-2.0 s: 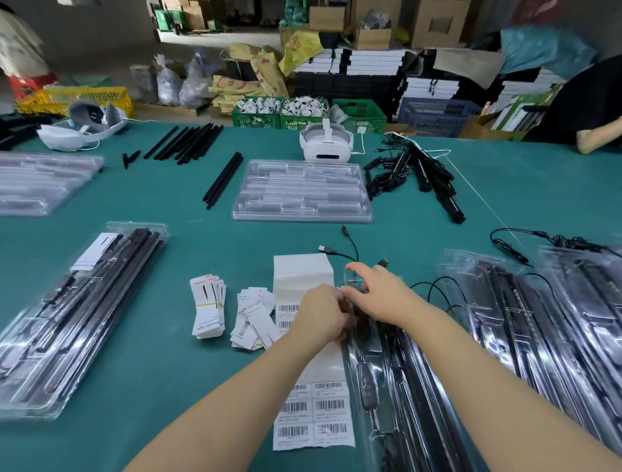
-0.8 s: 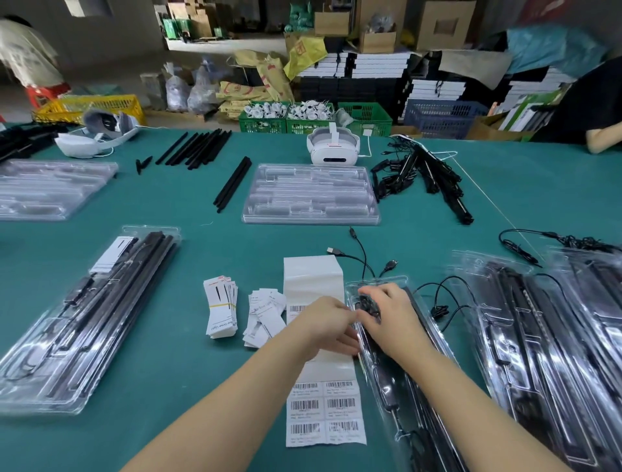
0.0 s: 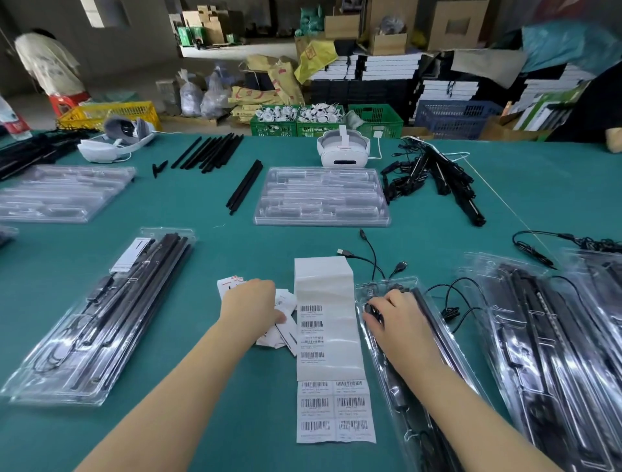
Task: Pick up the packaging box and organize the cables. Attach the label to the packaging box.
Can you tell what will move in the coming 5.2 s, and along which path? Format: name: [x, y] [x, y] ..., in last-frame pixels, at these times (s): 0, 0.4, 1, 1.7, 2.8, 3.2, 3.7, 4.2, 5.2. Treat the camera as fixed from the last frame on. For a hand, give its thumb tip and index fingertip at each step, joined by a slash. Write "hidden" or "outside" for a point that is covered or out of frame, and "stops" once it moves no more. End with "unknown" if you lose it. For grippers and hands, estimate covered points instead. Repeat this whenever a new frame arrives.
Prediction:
white product card: [288, 331] [281, 313] [266, 298] [354, 326] [362, 320] [366, 319] [366, 317] [368, 317] [384, 316]
left hand: [282, 313]/[267, 298] [274, 292]/[270, 291] [251, 272]/[259, 270] [341, 311]/[347, 301] [357, 303]/[359, 305] [355, 306]/[365, 303] [358, 302]/[364, 301] [362, 302]/[364, 298] [371, 296]/[373, 302]
right hand: [366, 313]/[371, 306] [357, 333]/[373, 306] [363, 331]/[373, 306] [372, 328]/[377, 316] [376, 327]/[379, 313] [377, 325]/[380, 314] [377, 325]/[380, 313] [376, 326]/[378, 317] [374, 330]/[380, 320]

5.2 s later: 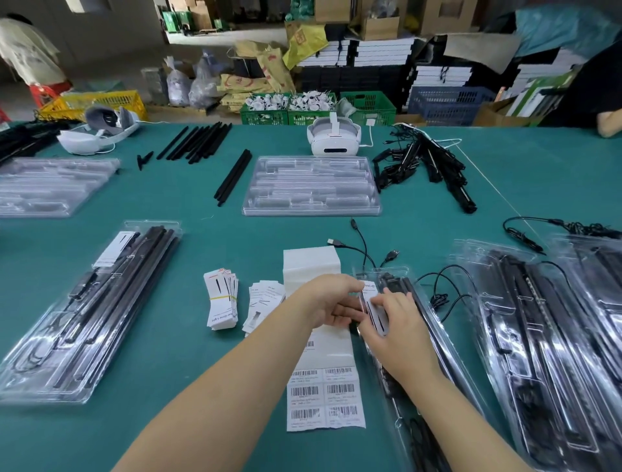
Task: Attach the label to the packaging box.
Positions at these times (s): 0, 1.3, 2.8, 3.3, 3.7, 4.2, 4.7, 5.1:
clear plastic package of black rods: [422, 368] [420, 365] [425, 343] [423, 316] [380, 311] [379, 320] stops
white product card: [373, 306] [368, 299] [360, 273] [386, 251] [412, 229] [424, 255] stops
left hand: [361, 286]/[363, 292] [359, 288]/[351, 285] [362, 250]/[354, 256] [366, 185]/[354, 192] [382, 261]/[368, 246] [391, 281]/[376, 257] [394, 284]/[371, 252] [391, 285]/[375, 257]
right hand: [364, 319]/[370, 309] [352, 327]/[364, 296] [361, 330]/[361, 274] [408, 239]/[381, 204] [424, 231]/[411, 211] [425, 198]/[427, 208] [428, 200]/[422, 209] [428, 203]/[423, 208]

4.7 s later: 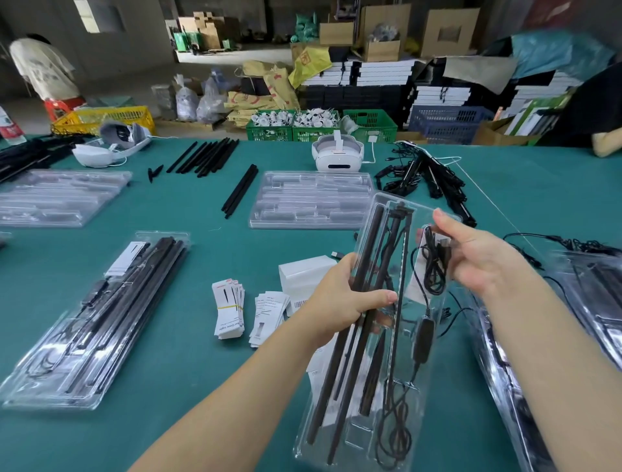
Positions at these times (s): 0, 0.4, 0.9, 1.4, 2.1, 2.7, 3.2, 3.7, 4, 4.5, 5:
clear plastic package of black rods: [381, 331] [379, 331] [378, 332] [367, 315] [410, 343] [404, 349] stops
white product card: [424, 271] [422, 271] [416, 271] [370, 245] [406, 276] [405, 282] stops
sheet of barcode labels: [326, 350] [326, 350] [326, 350] [326, 350] [331, 338] [331, 330] [332, 335] [332, 337] [332, 341] stops
small barcode label: hidden hidden hidden hidden [309, 301] [315, 273] [333, 276] [332, 283] [330, 290] [330, 291] [321, 286]
left hand: [397, 296]/[375, 265] [394, 296]/[378, 270] [388, 296]/[373, 278] [345, 254]/[329, 262] [304, 310]/[292, 294] [307, 280]/[311, 284] [321, 286]/[327, 283] [313, 272]/[329, 292] [312, 265]/[323, 298] [317, 280]/[309, 303] [307, 281]/[307, 295]
right hand: [428, 216]/[423, 224] [428, 219]/[424, 223] [424, 214]/[414, 232] [381, 286]/[370, 289] [413, 304]/[428, 300] [399, 294]/[403, 276] [333, 288]/[330, 271] [329, 291]/[328, 266] [325, 294]/[322, 283] [325, 298]/[328, 286] [326, 298]/[330, 296]

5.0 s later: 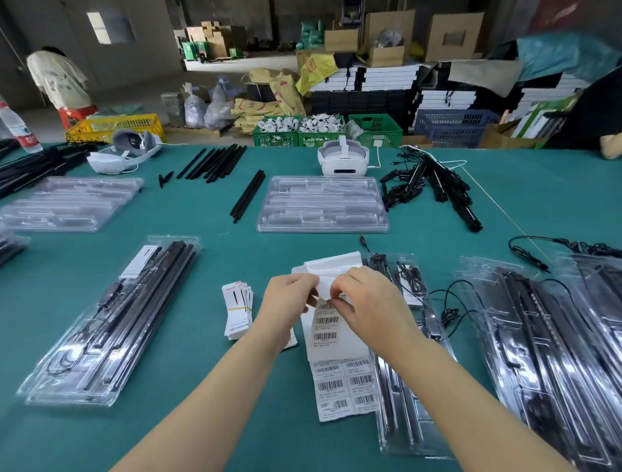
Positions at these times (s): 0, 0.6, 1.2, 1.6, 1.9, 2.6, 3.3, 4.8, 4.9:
small barcode label: [328, 288] [367, 320] [398, 346] [413, 335] [418, 339] [426, 347] [452, 389] [442, 386] [443, 386]
left hand: [314, 283]/[314, 296] [367, 301]/[362, 301] [404, 335]/[401, 335] [401, 334]/[401, 334] [418, 373]/[412, 372] [425, 333]/[417, 341] [451, 384]/[440, 381] [449, 392]/[434, 349] [449, 400]/[435, 348]
right hand: [333, 299]/[337, 298] [371, 325]/[370, 315] [403, 356]/[412, 336] [413, 348]/[421, 327] [427, 333]/[436, 313] [434, 368]/[447, 316] [441, 428]/[447, 335] [448, 414]/[448, 346] [470, 379]/[455, 334]

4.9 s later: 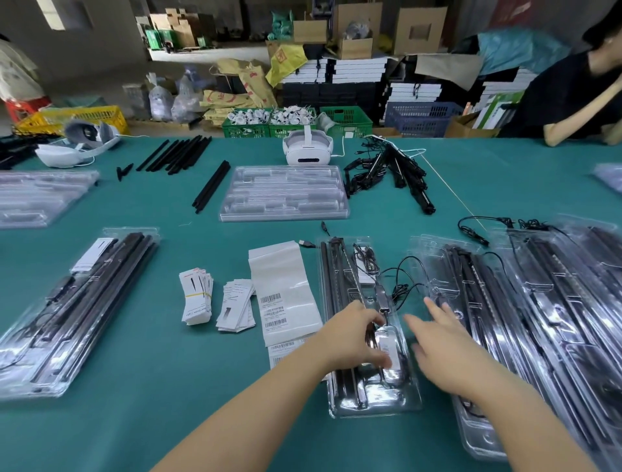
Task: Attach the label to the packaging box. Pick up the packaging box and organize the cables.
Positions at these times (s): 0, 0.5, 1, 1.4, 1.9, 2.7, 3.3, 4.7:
clear plastic package of black rods: [362, 320] [359, 320] [336, 300] [331, 276] [244, 258] [89, 300] [78, 301] [71, 300]
white product card: [365, 267] [362, 266] [342, 230] [323, 198] [247, 191] [89, 247] [90, 240] [85, 246]
clear plastic package of black rods: [480, 326] [480, 326] [480, 326] [480, 326] [480, 326] [480, 326] [480, 326] [462, 336]
left hand: [393, 364]/[384, 320] [391, 339]/[377, 304] [349, 283]/[337, 266] [297, 282]/[310, 264] [208, 247]/[211, 248] [40, 294]/[39, 289] [89, 267]/[86, 255] [375, 293]/[365, 266]
right hand: [411, 343]/[400, 305] [388, 293]/[392, 295] [376, 262]/[353, 265] [346, 275]/[333, 284] [319, 288]/[323, 281] [337, 329]/[347, 312] [336, 328]/[347, 311] [432, 275]/[426, 249]

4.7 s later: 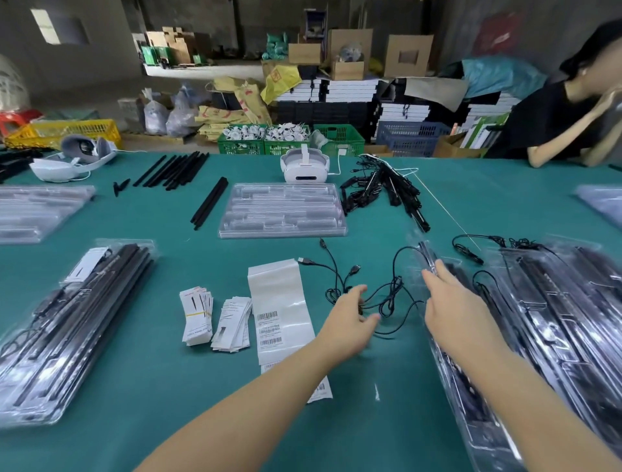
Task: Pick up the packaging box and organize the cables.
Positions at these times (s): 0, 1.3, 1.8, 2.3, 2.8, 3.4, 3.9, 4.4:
clear plastic package of black rods: [465, 355] [412, 314] [346, 336] [376, 355] [367, 356] stops
bundled black cable: [391, 300] [351, 188] [278, 232] [267, 272] [265, 276] [278, 274] [283, 274] [303, 268]
left hand: [377, 312]/[366, 284] [337, 197]/[349, 181] [274, 235]/[269, 234] [258, 270]/[262, 261] [260, 275]/[274, 262] [274, 268]/[277, 266] [294, 277]/[284, 276] [288, 277]/[291, 280]
right hand: [433, 295]/[427, 269] [415, 294]/[404, 246] [335, 321]/[332, 275] [318, 354]/[315, 341] [266, 284]/[262, 268] [289, 271]/[281, 277] [291, 292]/[278, 279] [300, 279]/[301, 274]

